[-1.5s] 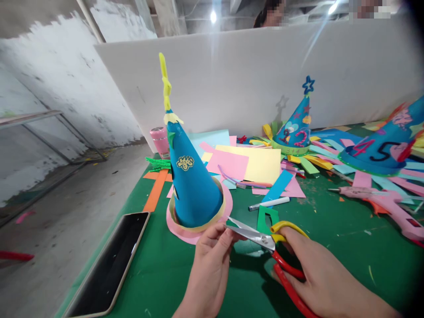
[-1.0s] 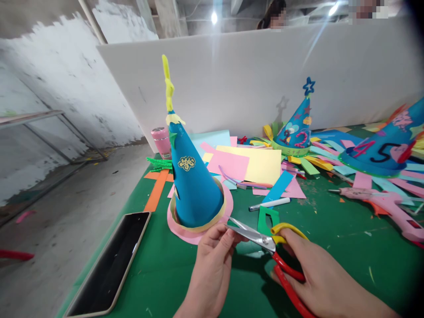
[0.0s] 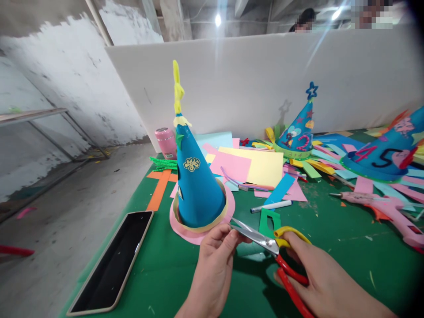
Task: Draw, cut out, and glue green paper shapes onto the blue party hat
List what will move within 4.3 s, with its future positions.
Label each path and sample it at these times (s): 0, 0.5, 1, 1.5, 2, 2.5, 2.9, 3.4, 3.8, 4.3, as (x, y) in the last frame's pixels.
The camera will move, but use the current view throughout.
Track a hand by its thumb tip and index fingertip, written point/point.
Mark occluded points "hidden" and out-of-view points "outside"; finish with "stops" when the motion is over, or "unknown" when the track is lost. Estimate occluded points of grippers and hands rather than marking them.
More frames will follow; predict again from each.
scissors with red and yellow handles: (276, 249) (281, 252) (290, 259) (296, 261) (298, 263) (305, 266) (307, 268) (308, 269) (308, 270) (311, 276)
small green paper cutout: (235, 229) (236, 229) (244, 234) (250, 238) (252, 241) (259, 249) (261, 252) (259, 251) (259, 253) (259, 257)
left hand: (238, 230)/(239, 234) (241, 232)/(242, 234) (247, 238)/(252, 240) (256, 242)/(262, 250) (257, 243)/(263, 251) (261, 251)/(266, 259) (260, 253)/(263, 257) (259, 253)/(259, 256) (258, 251)/(258, 257) (262, 254)/(258, 259)
right hand: (279, 267)/(283, 260) (283, 272)/(282, 260) (291, 278)/(289, 266) (298, 281)/(300, 271) (299, 283)/(302, 275) (309, 286)/(310, 278) (312, 287)/(313, 280) (312, 290)/(313, 286) (311, 295)/(310, 284) (319, 304)/(321, 303)

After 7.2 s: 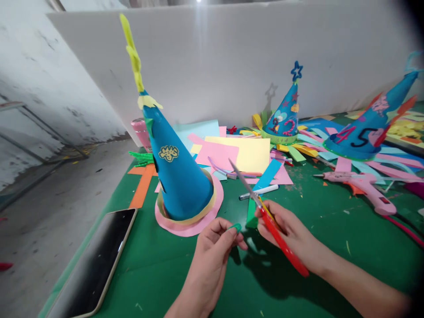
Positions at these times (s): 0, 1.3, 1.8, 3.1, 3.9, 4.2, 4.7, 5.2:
scissors with red and yellow handles: (264, 213) (272, 234) (274, 235) (275, 235) (303, 241) (293, 249) (296, 251) (293, 254)
small green paper cutout: (236, 228) (225, 221) (227, 221) (229, 223) (236, 229) (237, 231) stops
left hand: (236, 227)/(235, 235) (230, 222)/(228, 226) (230, 224)/(229, 229) (232, 225)/(230, 230) (235, 226)/(234, 235) (238, 229)/(235, 239) stops
right hand: (255, 228)/(261, 224) (276, 254)/(278, 241) (277, 254)/(276, 237) (280, 252)/(281, 245) (308, 263)/(298, 235) (298, 272)/(288, 258) (302, 273)/(293, 270) (306, 277)/(298, 279)

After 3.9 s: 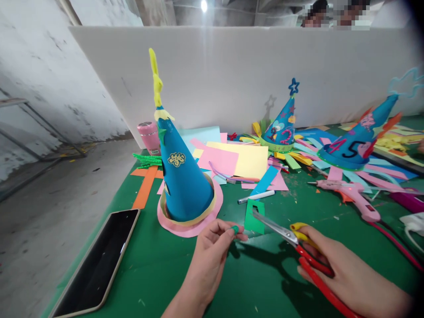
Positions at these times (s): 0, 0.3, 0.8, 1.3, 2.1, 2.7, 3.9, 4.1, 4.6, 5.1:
scissors with red and yellow handles: (296, 243) (286, 250) (288, 251) (286, 253) (287, 253) (316, 229) (317, 220) stops
small green paper cutout: (235, 230) (237, 232) (236, 232) (235, 233) (237, 235) (235, 230) (242, 227) (241, 224) (237, 213) (237, 219)
left hand: (235, 228)/(233, 236) (237, 230)/(235, 239) (237, 231)/(233, 238) (237, 233)/(233, 239) (239, 235)/(232, 241) (235, 226)/(235, 234) (240, 227)/(241, 234) (235, 221)/(234, 230) (229, 212)/(231, 221) (236, 221)/(235, 226)
right hand: (300, 264)/(292, 238) (290, 271)/(282, 259) (293, 271)/(286, 269) (296, 273)/(290, 276) (293, 271)/(296, 276) (323, 241)/(317, 225) (247, 226)/(242, 230) (249, 212)/(240, 212) (244, 213)/(248, 222) (243, 217)/(246, 227)

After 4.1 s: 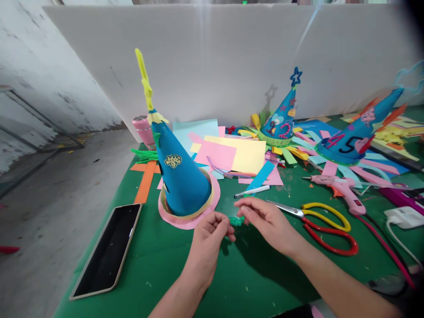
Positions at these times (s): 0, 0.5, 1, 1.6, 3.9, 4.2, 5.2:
small green paper cutout: (236, 221) (233, 210) (232, 215) (237, 227) (171, 177) (168, 180) hidden
pink hot glue gun: (338, 186) (338, 186) (338, 186) (338, 186) hidden (328, 170) (254, 191)
blue party hat with pink brim and yellow topper: (181, 176) (181, 176) (181, 176) (181, 176) (181, 176) (181, 176) (198, 179)
left hand: (230, 218)/(229, 226) (225, 209)/(227, 217) (232, 217)/(230, 222) (233, 232)/(236, 239) (173, 177)/(169, 181) (166, 183)/(165, 186) (206, 225)/(210, 224)
right hand: (244, 210)/(235, 210) (239, 209)/(242, 218) (238, 213)/(241, 222) (264, 199)/(264, 194) unknown

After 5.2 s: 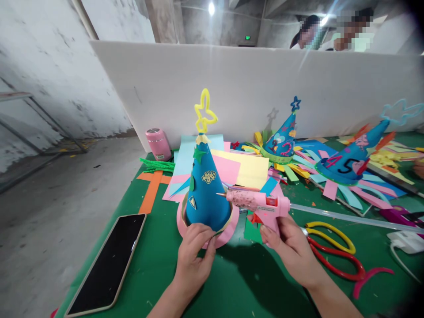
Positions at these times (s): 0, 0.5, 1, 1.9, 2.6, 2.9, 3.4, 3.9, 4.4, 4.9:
pink hot glue gun: (262, 206) (253, 207) (248, 207) (254, 206) (248, 207) (249, 207) (251, 207) (255, 205) (251, 206) (255, 205)
right hand: (264, 228)/(257, 220) (258, 230)/(253, 220) (253, 229)/(248, 216) (257, 227)/(253, 216) (252, 229)/(248, 218) (253, 229)/(249, 217) (255, 227)/(251, 220) (257, 226)/(254, 218) (254, 227)/(249, 220) (257, 226)/(253, 220)

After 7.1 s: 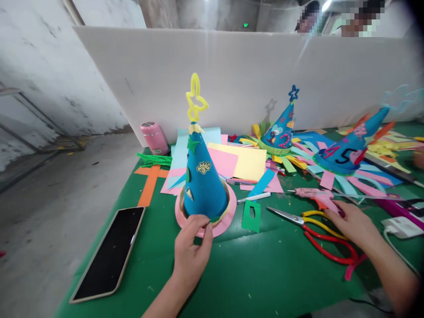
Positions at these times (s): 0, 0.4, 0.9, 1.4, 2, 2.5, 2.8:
small green paper cutout: hidden (218, 221) (211, 218) (207, 189) stops
left hand: (209, 230)/(212, 228) (215, 225)/(215, 227) (208, 222)/(209, 222) (193, 186)/(172, 158) (203, 189)/(188, 159) stops
right hand: (326, 208)/(330, 201) (242, 221)/(239, 218) (220, 216)/(221, 225) (216, 189)/(215, 193) (215, 188)/(213, 192) (215, 187)/(214, 191) (215, 188)/(216, 188)

